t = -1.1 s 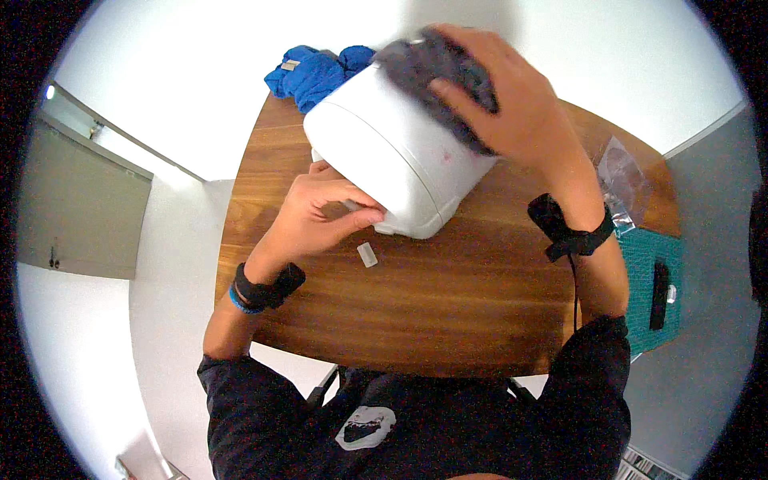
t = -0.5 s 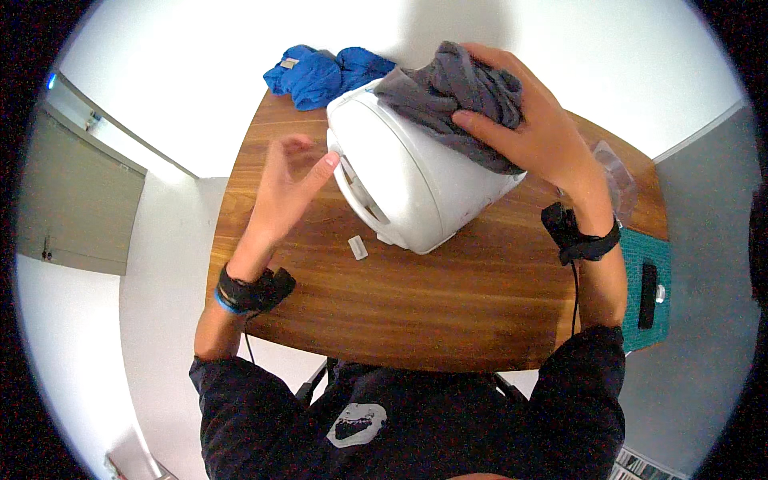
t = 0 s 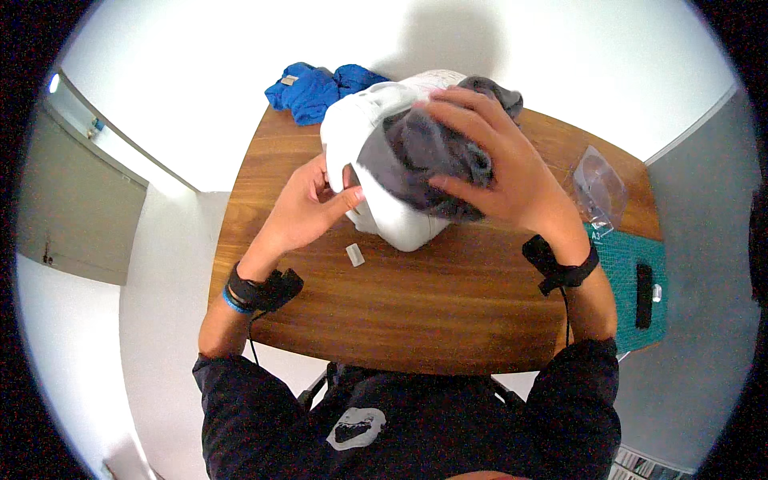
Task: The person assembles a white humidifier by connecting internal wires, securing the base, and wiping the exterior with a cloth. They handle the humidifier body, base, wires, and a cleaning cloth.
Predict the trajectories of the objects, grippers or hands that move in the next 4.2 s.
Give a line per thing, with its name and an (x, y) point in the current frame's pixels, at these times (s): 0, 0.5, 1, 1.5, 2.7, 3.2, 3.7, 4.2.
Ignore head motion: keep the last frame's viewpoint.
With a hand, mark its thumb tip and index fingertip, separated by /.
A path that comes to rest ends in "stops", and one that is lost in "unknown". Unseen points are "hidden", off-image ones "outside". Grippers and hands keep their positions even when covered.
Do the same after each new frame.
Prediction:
white rounded humidifier with handle: (402, 162) (391, 158) (414, 158) (414, 163) (410, 157) (412, 155) (417, 153) (451, 166)
dark gray cleaning cloth: (426, 156) (417, 135) (516, 156) (504, 176) (507, 161) (491, 144) (486, 128) (527, 130)
left hand: (364, 189)/(351, 188) (370, 227)/(374, 200) (358, 221)/(370, 213) (348, 215)/(374, 206) (348, 186)/(335, 166) (398, 185)/(343, 108) (429, 183)/(418, 92) (435, 188)/(496, 163)
right hand: (437, 178)/(427, 107) (404, 162)/(397, 95) (494, 127)/(480, 119) (486, 130)/(467, 127) (497, 152)/(495, 133) (486, 153)/(493, 98) (501, 127)/(496, 61) (532, 122)/(521, 60)

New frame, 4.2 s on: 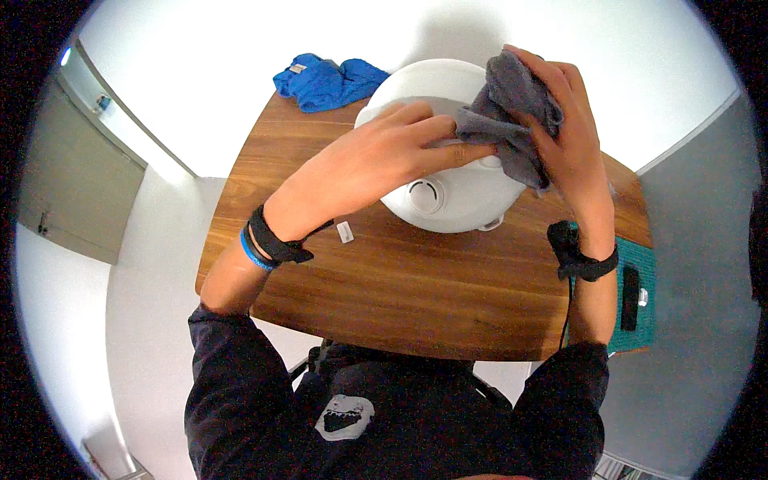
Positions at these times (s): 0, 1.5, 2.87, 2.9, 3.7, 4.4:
white rounded humidifier with handle: (442, 146) (396, 103) (381, 124) (381, 125) (404, 141) (425, 102)
dark gray cleaning cloth: (514, 118) (441, 96) (405, 92) (420, 93) (433, 77) (493, 170)
left hand: (426, 166)/(484, 145) (386, 80)/(412, 50) (325, 85)/(326, 71) (321, 85)/(324, 71) (364, 142)/(344, 89) (427, 129)/(386, 84)
right hand: (519, 113)/(510, 54) (434, 148)/(444, 77) (431, 118)/(420, 78) (445, 121)/(438, 81) (425, 121)/(394, 89) (490, 161)/(505, 152)

